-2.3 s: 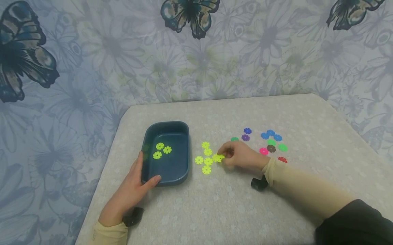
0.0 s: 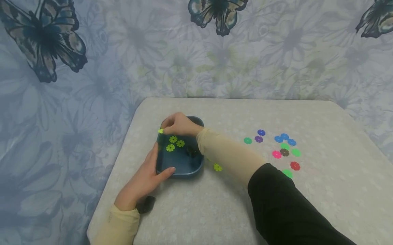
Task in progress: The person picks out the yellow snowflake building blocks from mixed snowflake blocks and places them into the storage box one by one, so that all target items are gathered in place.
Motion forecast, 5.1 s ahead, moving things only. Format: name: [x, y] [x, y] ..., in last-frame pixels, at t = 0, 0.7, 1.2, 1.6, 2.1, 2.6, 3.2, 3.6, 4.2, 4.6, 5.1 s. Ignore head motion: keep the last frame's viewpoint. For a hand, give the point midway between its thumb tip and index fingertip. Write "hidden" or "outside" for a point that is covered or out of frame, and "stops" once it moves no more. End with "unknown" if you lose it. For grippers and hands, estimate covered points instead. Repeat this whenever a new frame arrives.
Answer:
yellow snowflake block: [161, 131] [168, 147] [169, 147] stops
right hand: [159, 131] [164, 145] [164, 146] [161, 144] [168, 131] [218, 130] [225, 147] [225, 160] stops

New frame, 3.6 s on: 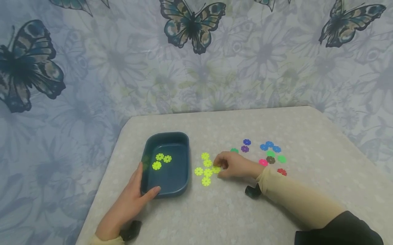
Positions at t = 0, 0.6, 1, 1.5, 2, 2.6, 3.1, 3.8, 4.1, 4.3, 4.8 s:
yellow snowflake block: [216, 169] [216, 169] [218, 169] [219, 169] [219, 170] [219, 170] [219, 169] [219, 156] [223, 137] [223, 136] [209, 138]
right hand: [211, 171] [211, 170] [213, 169] [214, 170] [214, 170] [215, 170] [214, 169] [215, 156] [219, 138] [218, 136] [205, 138]

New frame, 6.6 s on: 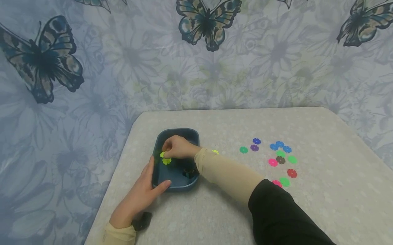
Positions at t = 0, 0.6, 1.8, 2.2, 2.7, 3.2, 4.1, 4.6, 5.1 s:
right hand: [159, 155] [161, 159] [158, 154] [163, 134] [207, 136] [210, 151] [212, 161] stops

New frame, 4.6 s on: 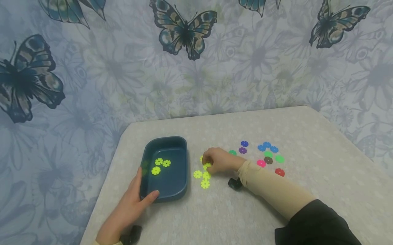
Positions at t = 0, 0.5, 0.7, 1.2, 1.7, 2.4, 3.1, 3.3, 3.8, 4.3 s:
yellow snowflake block: [206, 166] [207, 165] [206, 165] [208, 165] [209, 164] [219, 134] [191, 122] [168, 122] [151, 150] [157, 157]
right hand: [201, 168] [201, 167] [201, 166] [202, 167] [203, 166] [214, 136] [186, 124] [164, 124] [146, 151] [151, 156]

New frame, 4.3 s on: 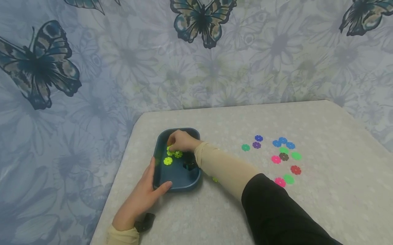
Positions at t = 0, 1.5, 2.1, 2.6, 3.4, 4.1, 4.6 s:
yellow snowflake block: [216, 152] [216, 152] [216, 152] [216, 152] [220, 157] [225, 149] [227, 129]
right hand: [163, 148] [159, 137] [203, 142] [209, 153] [215, 158] [221, 149] [223, 130]

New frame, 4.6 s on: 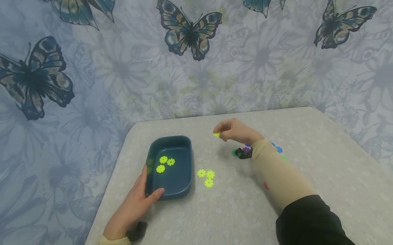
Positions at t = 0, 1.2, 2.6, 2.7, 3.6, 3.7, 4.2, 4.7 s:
yellow snowflake block: [217, 134] [153, 141] [158, 168] stops
right hand: [214, 136] [150, 141] [154, 168] [154, 168] [185, 152] [193, 159] [205, 176] [206, 177]

